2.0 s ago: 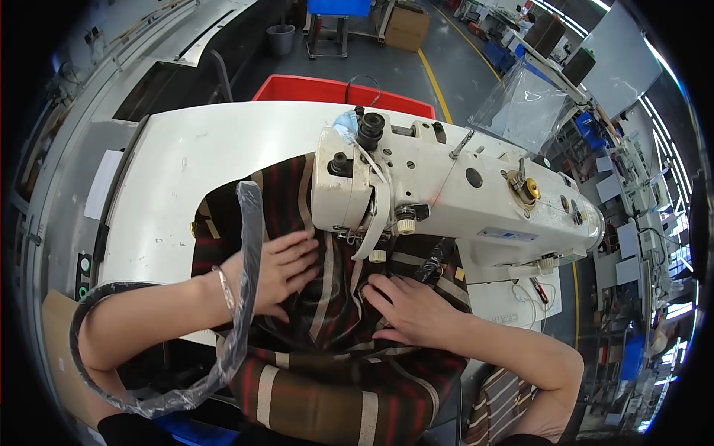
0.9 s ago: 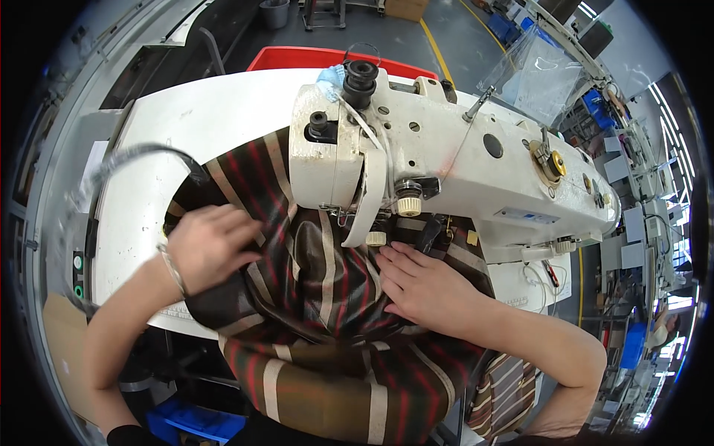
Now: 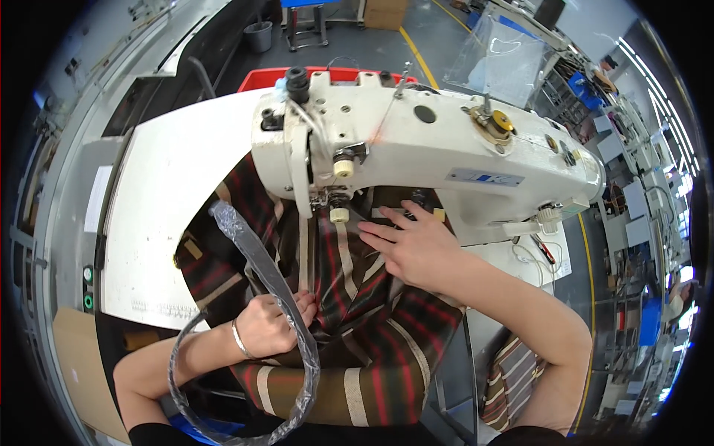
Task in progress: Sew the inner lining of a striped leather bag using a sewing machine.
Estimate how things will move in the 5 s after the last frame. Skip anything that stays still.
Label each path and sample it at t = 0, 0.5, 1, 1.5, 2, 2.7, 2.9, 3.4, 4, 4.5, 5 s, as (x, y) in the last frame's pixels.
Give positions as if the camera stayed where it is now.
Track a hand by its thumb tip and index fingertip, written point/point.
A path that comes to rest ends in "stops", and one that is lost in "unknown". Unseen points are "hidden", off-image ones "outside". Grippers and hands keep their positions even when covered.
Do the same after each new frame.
brown striped leather bag with plastic-wrapped handles: (329, 292) (311, 290) (307, 284) (318, 298) (317, 286) (325, 300) (322, 302) (324, 309) (322, 311) (317, 317) (315, 310)
left hand: (293, 322)/(305, 306) (261, 295)/(270, 269) (210, 258)/(208, 220) (282, 312)/(292, 294) (128, 219)/(153, 207) (318, 268)/(298, 270) (309, 269)/(302, 278) (317, 309)/(290, 305) (312, 311)/(297, 310) (312, 319)/(296, 311) (309, 319)/(300, 320)
right hand: (387, 257)/(365, 232) (348, 334)/(333, 304) (348, 336)/(344, 300) (372, 305)/(355, 276) (358, 330)/(323, 308) (358, 282)/(354, 276) (338, 262)/(334, 256) (306, 272)/(306, 271) (309, 280)/(313, 277) (309, 292)/(308, 286) (317, 289)/(317, 283)

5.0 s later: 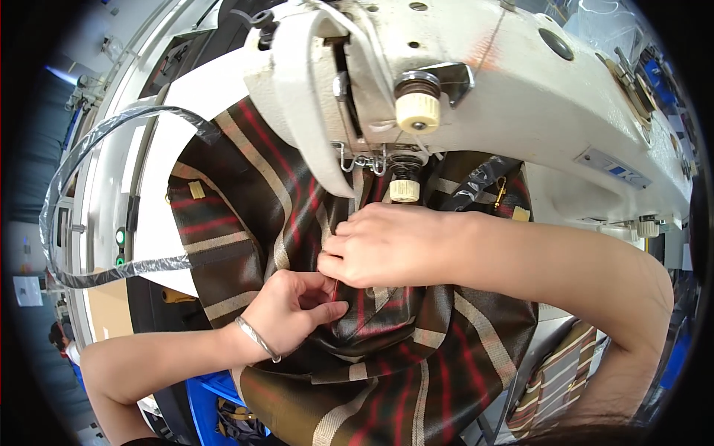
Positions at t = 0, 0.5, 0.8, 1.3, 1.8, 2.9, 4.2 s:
brown striped leather bag with plastic-wrapped handles: (355, 299) (348, 319) (352, 317) (353, 287) (353, 297) (351, 293) (352, 266)
left hand: (345, 309)/(335, 308) (347, 326)/(329, 306) (353, 331)/(329, 307) (351, 307)/(327, 297) (339, 281)/(331, 272) (336, 275)/(328, 275) (327, 263)/(352, 242)
right hand: (361, 273)/(362, 265) (352, 283)/(348, 272) (359, 283)/(354, 271) (357, 266)/(350, 261) (357, 261)/(356, 253) (359, 259)/(354, 254) (389, 281)/(376, 243)

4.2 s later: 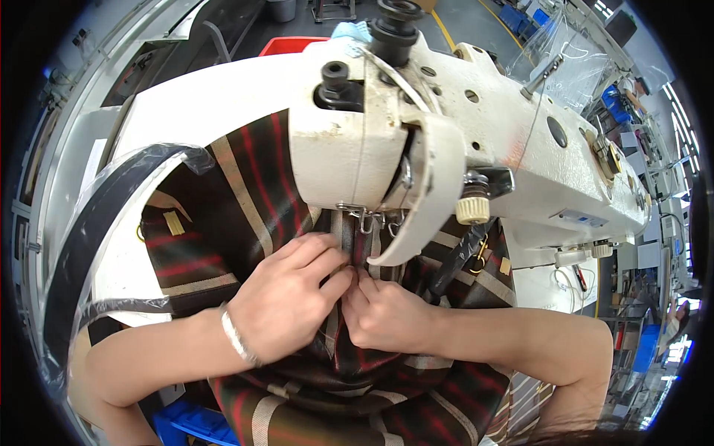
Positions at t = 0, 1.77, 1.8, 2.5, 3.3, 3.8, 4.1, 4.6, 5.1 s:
brown striped leather bag with plastic-wrapped handles: (338, 307) (341, 296) (340, 296) (339, 283) (347, 297) (347, 307) (348, 310) (343, 306) (342, 306)
left hand: (316, 306)/(341, 285) (317, 300)/(342, 259) (316, 299)/(341, 260) (316, 268)/(340, 237) (336, 312)/(357, 269) (309, 343)/(299, 329) (307, 321)/(308, 279) (152, 307)/(160, 285) (203, 386)/(221, 363)
right hand: (371, 318)/(357, 283) (387, 323)/(362, 292) (388, 323)/(362, 292) (395, 295)/(361, 264) (371, 347)/(362, 296) (381, 374)/(379, 334) (383, 379)/(371, 336) (382, 379)/(346, 341) (385, 383)/(354, 348)

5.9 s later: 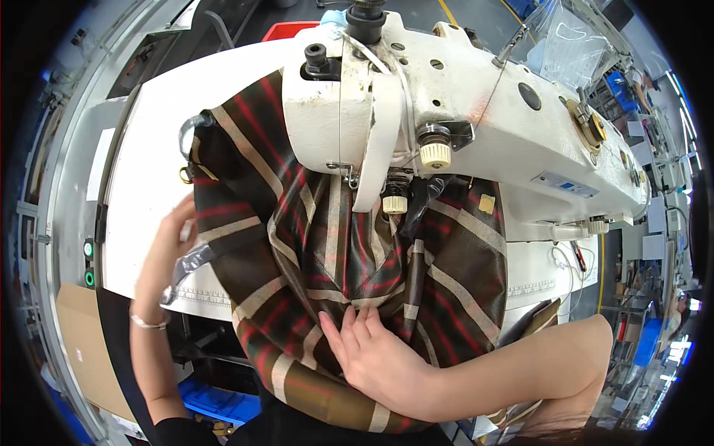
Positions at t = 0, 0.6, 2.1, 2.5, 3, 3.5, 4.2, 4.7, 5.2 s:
brown striped leather bag with plastic-wrapped handles: (346, 268) (352, 267) (344, 291) (343, 306) (327, 303) (326, 298) (317, 288) (310, 277) (310, 270)
left hand: (190, 227)/(202, 202) (173, 179)/(167, 171) (346, 301)/(321, 294) (336, 324)/(311, 318) (336, 314)/(316, 305) (332, 318)/(321, 314) (338, 323)/(312, 319) (330, 331)/(316, 329) (337, 312)/(318, 311)
right hand: (361, 352)/(330, 315) (354, 345)/(326, 311) (339, 265)/(340, 263) (339, 287)/(340, 285) (342, 290)/(339, 282) (353, 289)/(353, 279) (344, 288)/(342, 274) (339, 293)/(325, 287) (336, 288)/(334, 288)

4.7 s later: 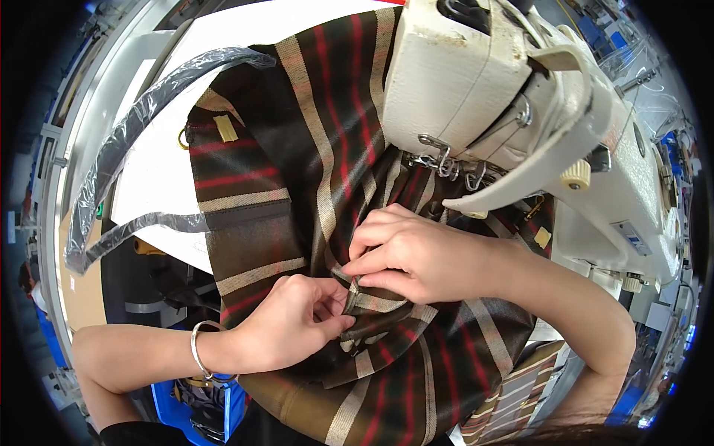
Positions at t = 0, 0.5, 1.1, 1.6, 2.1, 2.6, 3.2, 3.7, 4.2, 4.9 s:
brown striped leather bag with plastic-wrapped handles: (340, 259) (342, 251) (344, 253) (345, 256) (346, 255) (345, 252) (344, 251) (352, 262) (371, 272) (375, 274)
left hand: (346, 323)/(332, 317) (361, 305)/(340, 299) (357, 303)/(348, 301) (356, 303)/(343, 293) (355, 305)/(350, 296) (359, 310)/(342, 304) (359, 310)/(343, 323) (359, 297)/(350, 308) (354, 291)/(343, 305) (347, 272)/(334, 288)
right hand: (369, 286)/(355, 274) (367, 279)/(364, 277) (374, 287)/(364, 274) (383, 286)/(380, 276) (380, 287)/(379, 281) (373, 289)/(369, 281) (369, 290)/(366, 282) (366, 265)/(354, 252) (369, 259)/(370, 256) (393, 216)/(394, 208)

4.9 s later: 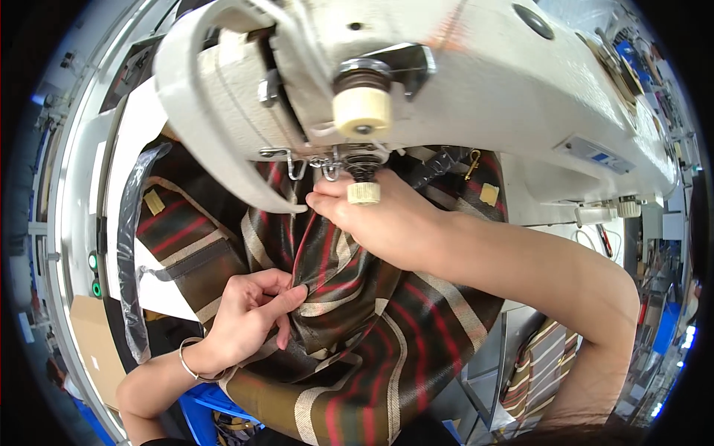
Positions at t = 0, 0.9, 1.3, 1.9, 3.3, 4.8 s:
brown striped leather bag with plastic-wrapped handles: (329, 284) (312, 271) (319, 246) (330, 248) (324, 246) (337, 228)
left hand: (303, 289)/(297, 307) (308, 306)/(308, 310) (300, 271)/(304, 246) (323, 260)/(341, 219) (312, 246)/(324, 211) (209, 294)/(216, 267)
right hand: (328, 224)/(327, 216) (339, 278)/(328, 242) (346, 285)/(333, 252) (377, 289)/(350, 254) (373, 273)/(347, 237) (384, 242)/(357, 195)

